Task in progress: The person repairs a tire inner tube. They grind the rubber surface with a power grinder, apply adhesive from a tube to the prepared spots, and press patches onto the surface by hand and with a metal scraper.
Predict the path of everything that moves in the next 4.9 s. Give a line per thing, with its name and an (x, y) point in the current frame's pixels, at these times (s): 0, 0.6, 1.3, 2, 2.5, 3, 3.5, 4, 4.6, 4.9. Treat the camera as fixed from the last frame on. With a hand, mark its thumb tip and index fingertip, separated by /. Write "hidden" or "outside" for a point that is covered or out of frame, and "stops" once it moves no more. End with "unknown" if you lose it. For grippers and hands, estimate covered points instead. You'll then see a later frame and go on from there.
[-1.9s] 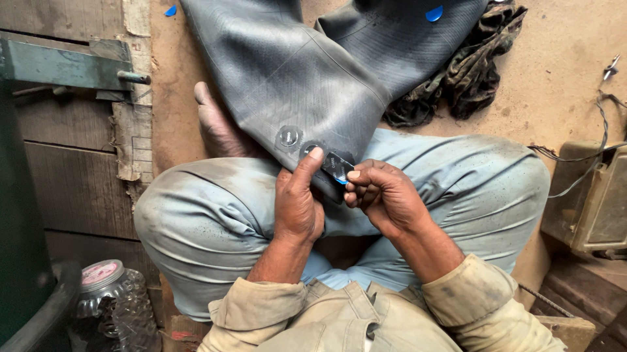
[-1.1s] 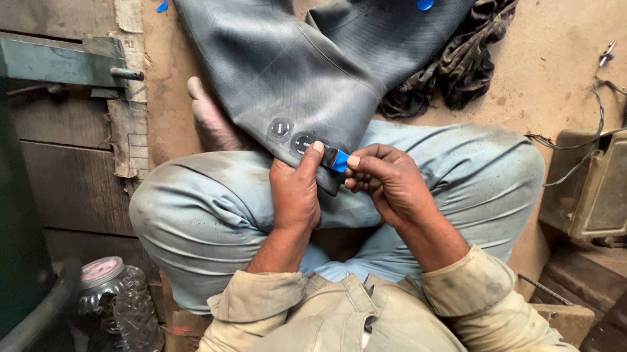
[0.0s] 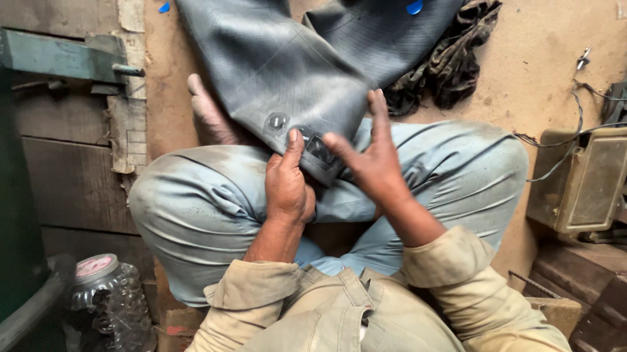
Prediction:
black rubber inner tube: (294, 73) (302, 70) (346, 21) (365, 6) (365, 64) (372, 53) (363, 55) (335, 50) (348, 36) (346, 42)
dark dirty rag: (451, 64) (451, 64) (484, 60) (587, 80) stops
metal tire lever: hidden hidden hidden hidden (505, 221) (508, 240) (606, 216) (376, 115) (377, 112) (372, 130)
left hand: (292, 132)/(308, 127) (307, 138)/(314, 125) outside (313, 78)/(304, 65) (326, 79)/(313, 68) (302, 63)/(267, 63) (295, 72)/(222, 63) (330, 95)/(298, 50) (358, 109)/(311, 56) (360, 105)/(308, 51)
right hand: (332, 139)/(377, 94) (345, 142)/(383, 101) (535, 57)/(552, 35) unknown

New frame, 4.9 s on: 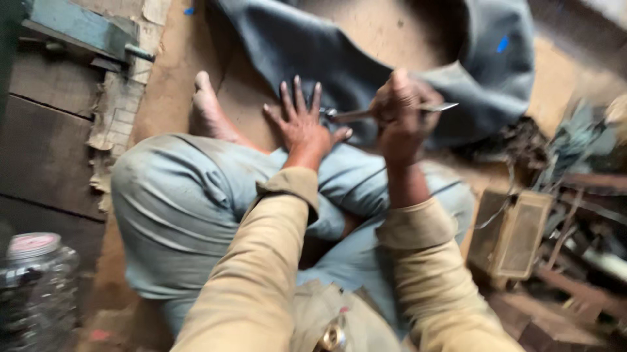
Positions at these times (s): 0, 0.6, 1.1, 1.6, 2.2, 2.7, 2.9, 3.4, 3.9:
black rubber inner tube: (348, 73) (350, 80) (357, 73) (361, 71) (370, 71) (354, 70) (351, 76) (348, 68) (350, 69)
metal tire lever: (390, 111) (394, 119) (400, 119) (434, 124) (441, 122) (413, 109) (389, 105) (400, 112) (424, 120)
right hand: (405, 77)/(397, 111) (405, 87)/(396, 121) (416, 89)/(400, 117) (431, 112)/(420, 133) (446, 107)/(432, 128) (412, 81)/(402, 111) (401, 71)/(395, 103) (405, 82)/(396, 113) (410, 90)/(399, 118)

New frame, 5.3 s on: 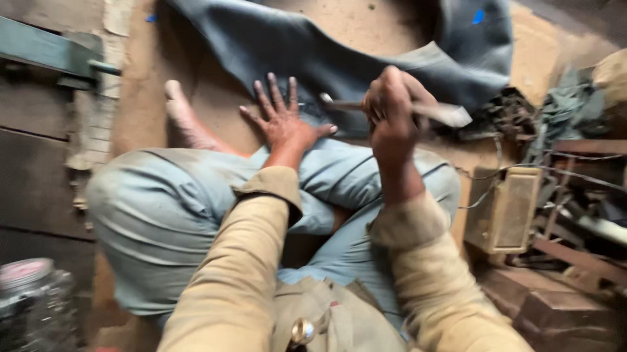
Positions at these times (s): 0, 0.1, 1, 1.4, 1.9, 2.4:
black rubber inner tube: (338, 66) (341, 61) (339, 65) (317, 61) (346, 76) (341, 75)
metal tire lever: (394, 109) (401, 111) (384, 106) (401, 107) outside hidden
left hand: (336, 132)/(291, 77) (336, 131)/(291, 76) (337, 134)/(293, 79) (346, 132)/(301, 78) (334, 128)/(290, 72) (315, 106)/(271, 68)
right hand: (391, 75)/(382, 107) (395, 80)/(384, 112) (387, 81)/(380, 108) (409, 80)/(395, 101) outside (417, 210)/(434, 212)

